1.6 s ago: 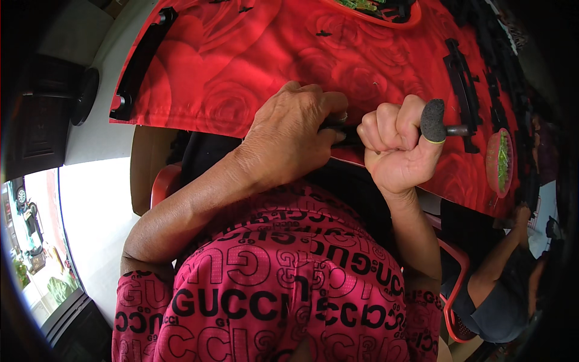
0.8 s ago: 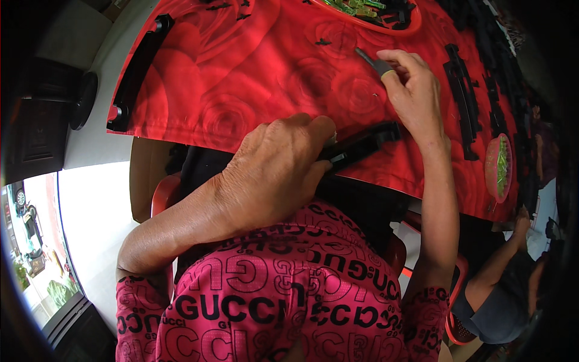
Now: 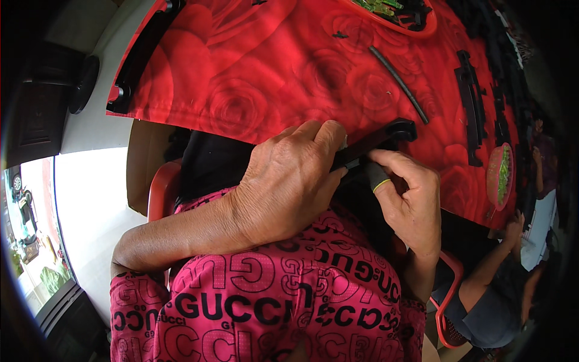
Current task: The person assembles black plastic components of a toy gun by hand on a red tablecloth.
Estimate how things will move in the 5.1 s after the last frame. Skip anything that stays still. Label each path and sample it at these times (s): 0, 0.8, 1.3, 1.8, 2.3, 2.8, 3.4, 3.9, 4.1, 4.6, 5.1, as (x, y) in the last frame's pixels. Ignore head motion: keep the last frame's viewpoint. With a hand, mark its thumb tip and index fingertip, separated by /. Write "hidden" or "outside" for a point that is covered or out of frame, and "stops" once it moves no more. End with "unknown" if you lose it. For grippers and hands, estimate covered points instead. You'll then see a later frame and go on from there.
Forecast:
long black plastic toy gun frame: (346, 159) (331, 131) (321, 132) (330, 142) (332, 143) (335, 141) (345, 143) (350, 141) stops
small black cross-shaped plastic piece: (339, 35) (339, 35) (339, 35) hidden hidden hidden (364, 138) (366, 135) (366, 136) hidden hidden
left hand: (336, 170)/(335, 144) (321, 149)/(337, 102) (319, 144)/(324, 118) (326, 137)/(320, 119) (341, 145)/(338, 129) (339, 148)/(338, 131) (341, 145)/(338, 131) stops
right hand: (379, 178)/(372, 153) (360, 139)/(351, 124) (354, 139)/(350, 127) (345, 42)/(334, 25) (349, 35)/(339, 21) (353, 41)/(344, 33) (371, 147)/(373, 130) (370, 145)/(373, 129) (371, 145)/(374, 131) (366, 144)/(369, 133) (399, 139)/(401, 121)

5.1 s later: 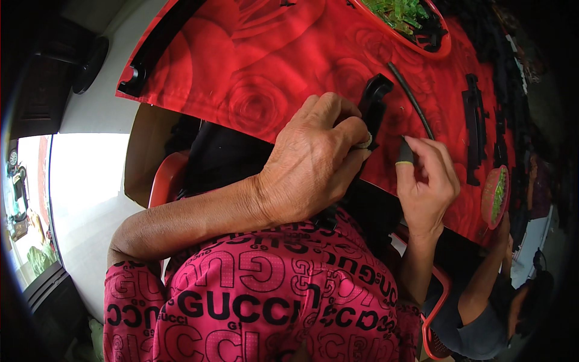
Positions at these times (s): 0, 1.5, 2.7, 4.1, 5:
long black plastic toy gun frame: (367, 149) (362, 154) (372, 132) stops
left hand: (357, 152)/(357, 140) (358, 147)/(364, 133) (362, 125)/(375, 146) (376, 161)/(383, 170) (376, 159)/(384, 171)
right hand: (407, 153)/(411, 137) (388, 150)/(390, 144) (396, 144)/(393, 124) (387, 153)/(364, 129) (388, 171)/(372, 156)

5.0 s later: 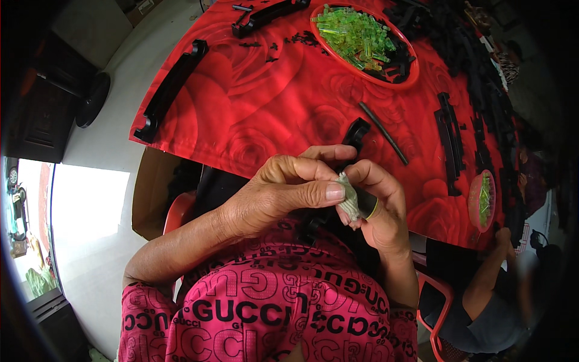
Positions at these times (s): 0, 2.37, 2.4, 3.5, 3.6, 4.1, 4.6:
long black plastic toy gun frame: (338, 168) (338, 168) (338, 168) (335, 177) (334, 178) (337, 180) (342, 184)
left hand: (338, 189)/(349, 198) (342, 201)/(370, 157) (345, 207)/(371, 157) (330, 188)/(333, 148) (329, 194)/(333, 154) (325, 191)/(326, 165) (329, 199)/(334, 173)
right hand: (356, 197)/(344, 187) (346, 184)/(368, 172) (345, 186)/(368, 173) (361, 178)/(360, 161) (360, 185)/(356, 163) (358, 166)/(356, 154) (376, 146)/(368, 129)

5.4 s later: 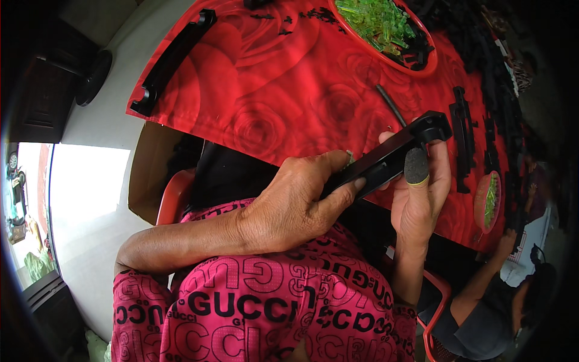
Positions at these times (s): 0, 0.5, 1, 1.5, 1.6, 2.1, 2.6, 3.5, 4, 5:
long black plastic toy gun frame: (360, 176) (356, 169) (351, 173) (344, 178) (345, 178) (343, 179) (340, 182) (348, 190) (346, 195) (343, 191)
left hand: (359, 186)/(349, 188) (341, 179)/(331, 176) (335, 179)/(324, 176) stops
right hand: (412, 152)/(413, 122) (404, 158)/(404, 124) (392, 172)/(381, 147) (385, 177)/(375, 166) (385, 178)/(375, 168) (381, 182)/(370, 168) (372, 181)/(366, 171) (398, 201)/(384, 176) (382, 206)/(370, 185) (377, 201)/(368, 183)

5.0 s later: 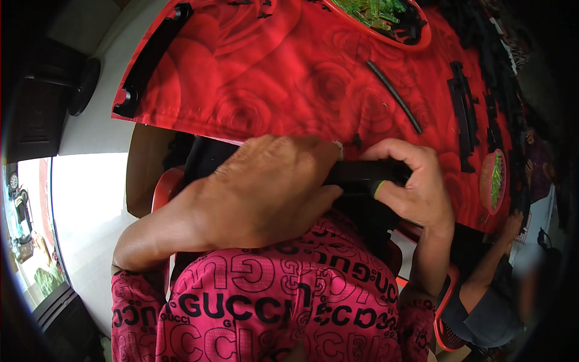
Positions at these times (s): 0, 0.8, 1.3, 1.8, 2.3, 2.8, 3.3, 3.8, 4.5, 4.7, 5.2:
long black plastic toy gun frame: (338, 176) (332, 187) (338, 196) (340, 194) (313, 123) (329, 101) (320, 147) (326, 151) stops
dark metal rod: (396, 96) (396, 96) (396, 96) (396, 96) (396, 96) (391, 93) (387, 91) (404, 95) (387, 139) (387, 155) (397, 156)
left hand: (327, 192)/(326, 163) (328, 197)/(319, 186) (337, 208)/(324, 198) (338, 206)/(322, 198) (292, 135)/(285, 128) (297, 123)/(290, 116) (307, 154)/(305, 138) (317, 157)/(315, 136) (320, 165)/(317, 141) stops
right hand: (377, 185)/(366, 165) (399, 152)/(385, 138) (395, 158)/(385, 149) (384, 159)/(378, 156) (384, 137)/(387, 123) (370, 109)/(371, 99) (394, 96)/(395, 82) (409, 99)/(409, 87) (385, 143)/(396, 119) (395, 140)/(382, 140) (449, 125)/(393, 162)

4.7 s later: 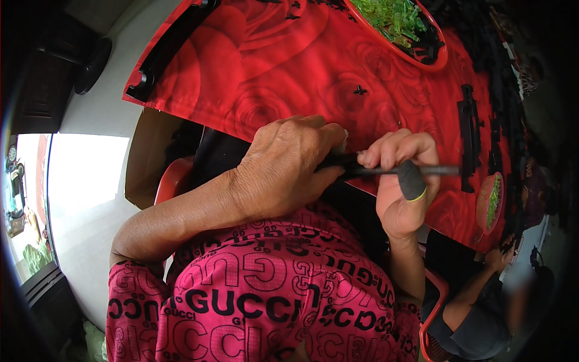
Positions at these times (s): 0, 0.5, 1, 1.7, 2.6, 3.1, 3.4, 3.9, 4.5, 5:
dark metal rod: (400, 170) (408, 172) (401, 168) (409, 160) (402, 168) (392, 172) (373, 182) (400, 166) (409, 162) (415, 164)
left hand: (333, 171)/(333, 148) (336, 171)/(332, 146) (335, 168)/(331, 145) (335, 167)/(331, 147) (336, 166)/(333, 141) (318, 171)/(329, 148) (319, 167)/(336, 139) (317, 165)/(329, 142) stops
right hand: (410, 157)/(397, 155) (460, 148)/(404, 177) (442, 132)/(399, 173) (456, 131)/(413, 163) (437, 137)/(400, 176) (425, 139)/(391, 180) (400, 155)/(368, 190) (435, 127)/(404, 168) (447, 130)/(412, 165) (456, 133)/(423, 169)

